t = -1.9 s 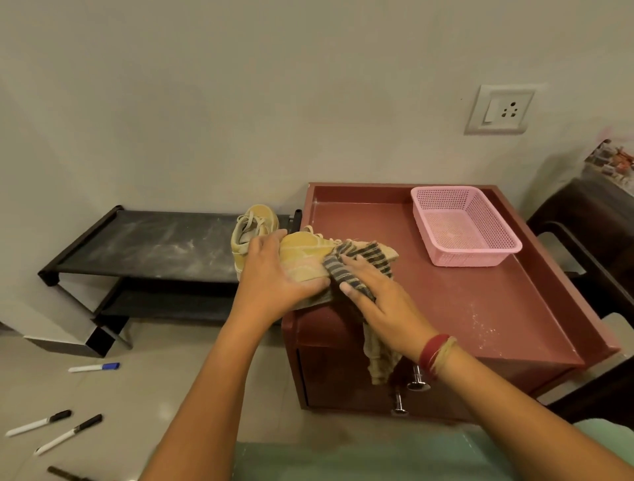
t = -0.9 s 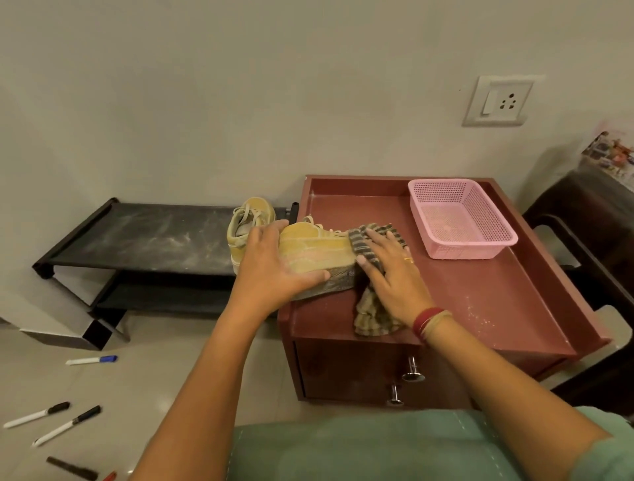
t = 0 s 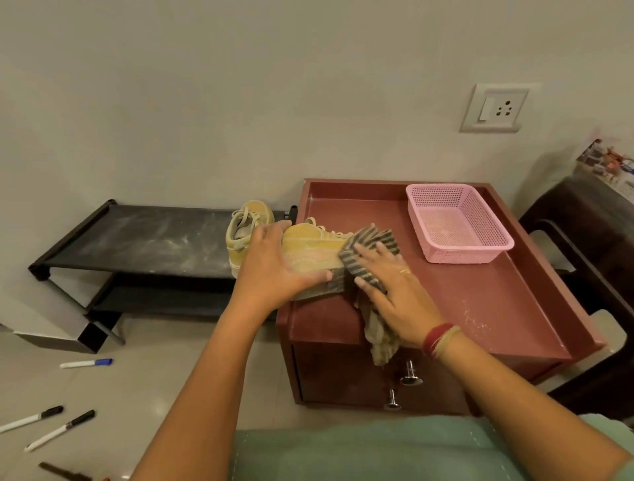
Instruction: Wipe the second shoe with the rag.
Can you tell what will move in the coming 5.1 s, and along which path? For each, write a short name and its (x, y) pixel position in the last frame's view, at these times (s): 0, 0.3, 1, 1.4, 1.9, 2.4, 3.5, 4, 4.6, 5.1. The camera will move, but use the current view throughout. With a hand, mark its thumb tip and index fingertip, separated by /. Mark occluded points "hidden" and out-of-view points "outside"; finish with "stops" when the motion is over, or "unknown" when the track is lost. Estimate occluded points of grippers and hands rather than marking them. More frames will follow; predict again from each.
striped checked rag: (372, 278) (376, 277) (384, 277) (385, 278) (380, 273) (407, 290) (386, 259) (395, 290) (389, 282) (389, 278)
left hand: (332, 274)/(293, 218) (333, 273)/(291, 217) (330, 282)/(291, 221) (332, 279)/(294, 221) (319, 278)/(288, 213) (317, 280)/(291, 214) (313, 291)/(295, 222) stops
right hand: (356, 276)/(351, 245) (360, 276)/(353, 245) (362, 273)/(357, 246) (371, 275)/(361, 252) (361, 288)/(350, 259) (395, 251)/(387, 244) (370, 270)/(365, 238) (388, 264)/(381, 254) (371, 281)/(372, 249) (363, 299)/(360, 260)

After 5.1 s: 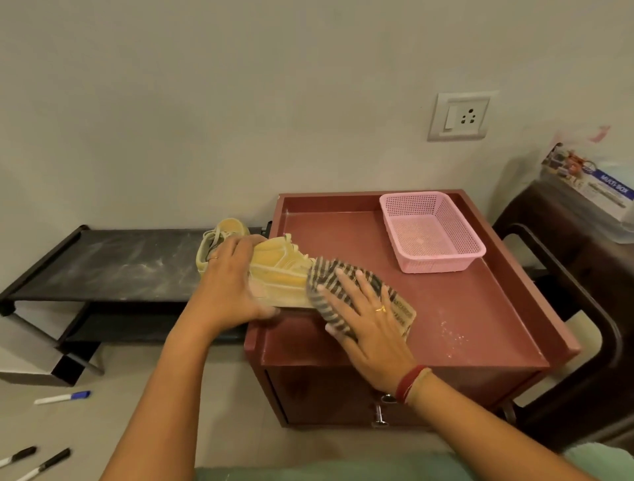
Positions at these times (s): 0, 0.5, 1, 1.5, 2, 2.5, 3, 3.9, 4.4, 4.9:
yellow sneaker: (287, 278) (292, 273) (280, 271) (280, 272) (272, 271) (271, 270) (276, 273) (275, 280) (279, 283) (284, 287)
striped checked rag: (355, 296) (398, 292) (343, 277) (380, 293) (352, 288) (348, 288) (357, 295) (322, 315) (349, 279) (372, 304)
left hand: (281, 312)/(266, 239) (275, 310)/(255, 236) (262, 304)/(248, 231) (262, 307)/(244, 233) (262, 306)/(236, 236) (265, 308)/(243, 238) (265, 308)/(246, 237) (259, 326)/(251, 258) (259, 330)/(262, 258) (263, 331)/(274, 270)
right hand: (330, 319)/(324, 279) (399, 256)/(392, 247) (333, 299)/(326, 265) (383, 258)/(377, 246) (351, 258)/(342, 249) (340, 275)/(341, 246) (349, 273)/(347, 254) (309, 325)/(297, 285) (329, 271)/(334, 238) (373, 266)/(367, 264)

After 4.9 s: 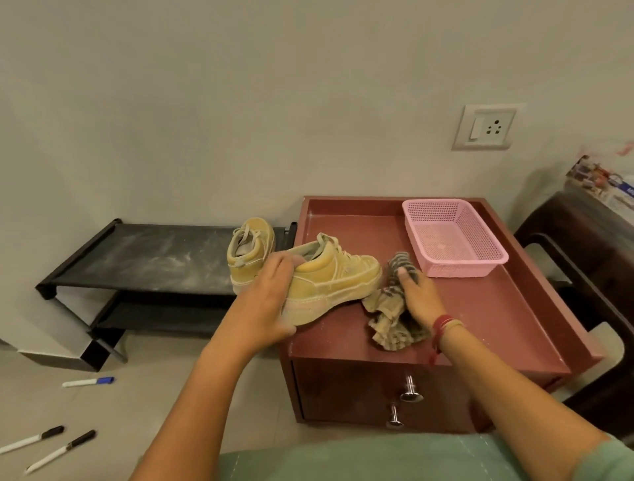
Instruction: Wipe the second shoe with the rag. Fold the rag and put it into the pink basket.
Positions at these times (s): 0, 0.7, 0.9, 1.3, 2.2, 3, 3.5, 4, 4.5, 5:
yellow sneaker: (322, 280) (329, 274) (317, 256) (233, 231) (208, 251) stops
striped checked rag: (396, 303) (398, 292) (411, 270) (389, 264) (382, 288) (413, 295) (383, 287) (381, 301) (389, 300) (393, 282)
left hand: (296, 322)/(310, 265) (313, 323)/(312, 259) (308, 311)/(296, 246) (244, 277)/(200, 222) (209, 291)/(199, 254) (376, 269)/(379, 251) (381, 267)/(385, 268) (363, 257)/(369, 270) (372, 258)/(377, 271) (352, 249)/(349, 243)
right hand: (398, 267)/(391, 265) (398, 251)/(392, 247) (426, 234)/(411, 233) (393, 238)/(390, 224) (341, 298)/(346, 280) (424, 248)/(407, 247) (406, 242)/(385, 248) (402, 249)/(377, 253) (392, 253)/(377, 257) (425, 237)/(412, 240)

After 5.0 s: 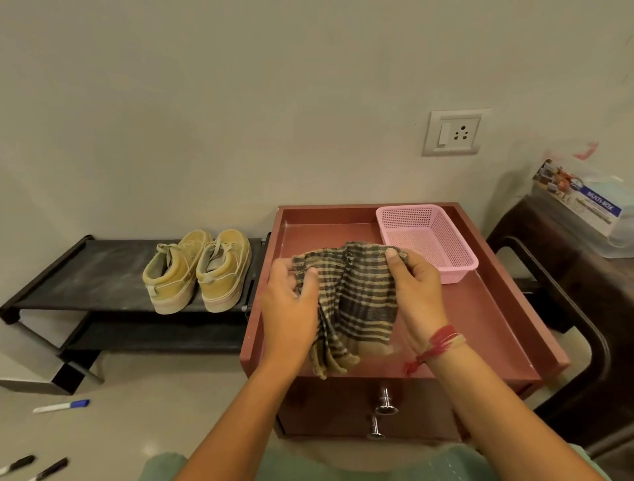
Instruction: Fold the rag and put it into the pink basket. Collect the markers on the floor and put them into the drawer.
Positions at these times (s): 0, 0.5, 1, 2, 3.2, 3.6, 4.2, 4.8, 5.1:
striped checked rag: (350, 300) (348, 308) (370, 304) (423, 234) (416, 240) (422, 243) (422, 243) (422, 243) hidden
left hand: (312, 266)/(308, 260) (329, 286)/(351, 270) (343, 258)/(333, 249) (413, 231)/(403, 200) (411, 251)/(409, 237) (318, 313)/(316, 294) (213, 344)/(211, 320) outside outside
right hand: (387, 250)/(375, 254) (346, 281)/(339, 267) (398, 262)/(403, 258) (433, 243)/(446, 190) (423, 252)/(421, 249) (392, 321)/(380, 318) (348, 291)/(336, 282) (237, 264)/(214, 263) (36, 293)/outside

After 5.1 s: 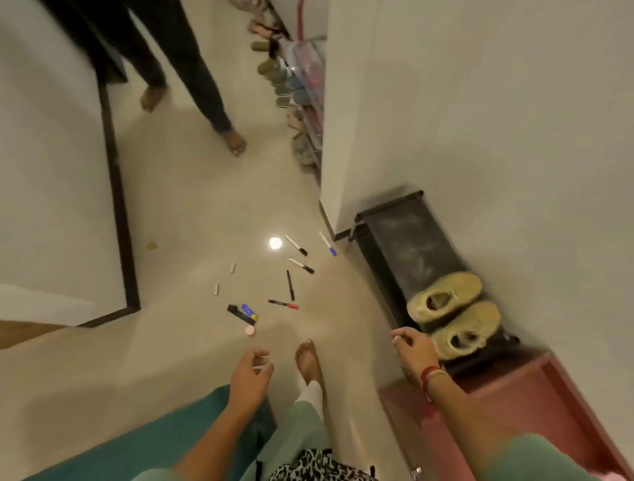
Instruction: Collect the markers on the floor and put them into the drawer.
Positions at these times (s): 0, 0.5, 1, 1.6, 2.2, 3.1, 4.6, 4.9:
white marker with blue cap: (328, 244) (328, 244) (328, 244) (290, 259) (269, 283) hidden (260, 321) (261, 327)
white marker with black cap and red ring: (296, 245) (296, 245) (296, 245) (296, 245) (296, 245) (273, 302) (263, 331) (262, 336)
white marker with black cap: (301, 265) (301, 265) (301, 265) (301, 265) (301, 265) (301, 265) (265, 324) (264, 329)
dark blue pen: (290, 285) (290, 285) (290, 285) (290, 285) (290, 285) (290, 285) (264, 319) (268, 330)
left hand: (269, 364)/(268, 355) (245, 256)/(248, 252) (285, 265)/(286, 262) (285, 251)/(287, 255) (263, 266)/(266, 270) (270, 286)/(265, 282) (259, 304)/(256, 309) (258, 312)/(256, 315)
right hand: (397, 342)/(389, 339) (329, 222)/(323, 223) (330, 247)/(331, 245) (296, 267)/(294, 263) (299, 249)/(302, 246) (304, 267)/(306, 263) (265, 319)/(262, 316) (285, 304)/(285, 300)

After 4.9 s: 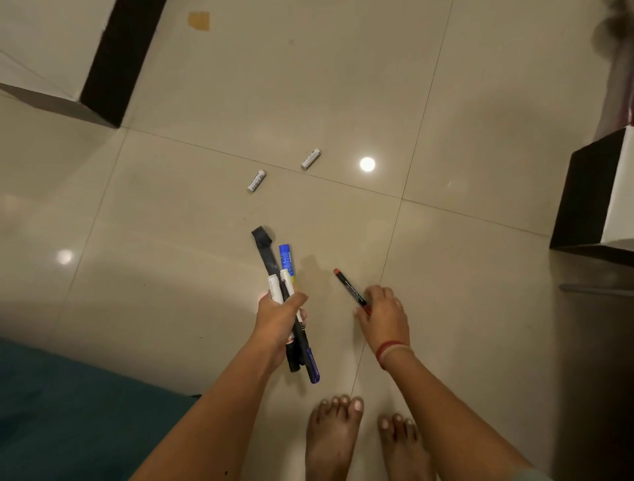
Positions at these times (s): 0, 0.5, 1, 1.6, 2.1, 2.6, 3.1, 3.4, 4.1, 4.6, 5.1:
white marker with blue cap: (290, 325) (335, 369) hidden hidden hidden hidden hidden hidden hidden hidden outside
white marker with black cap and red ring: (283, 323) (312, 359) hidden hidden hidden outside outside outside outside outside outside
white marker with black cap: (295, 312) (337, 343) hidden hidden hidden outside outside outside outside outside outside
dark blue pen: (300, 334) (349, 393) hidden hidden hidden hidden hidden hidden hidden hidden hidden
black marker with red cap: (354, 292) (365, 324) hidden hidden hidden hidden hidden hidden hidden outside hidden
left hand: (304, 295)/(297, 295) (368, 313)/(364, 312) unknown
right hand: (364, 306)/(368, 297) (376, 375)/(380, 356) unknown

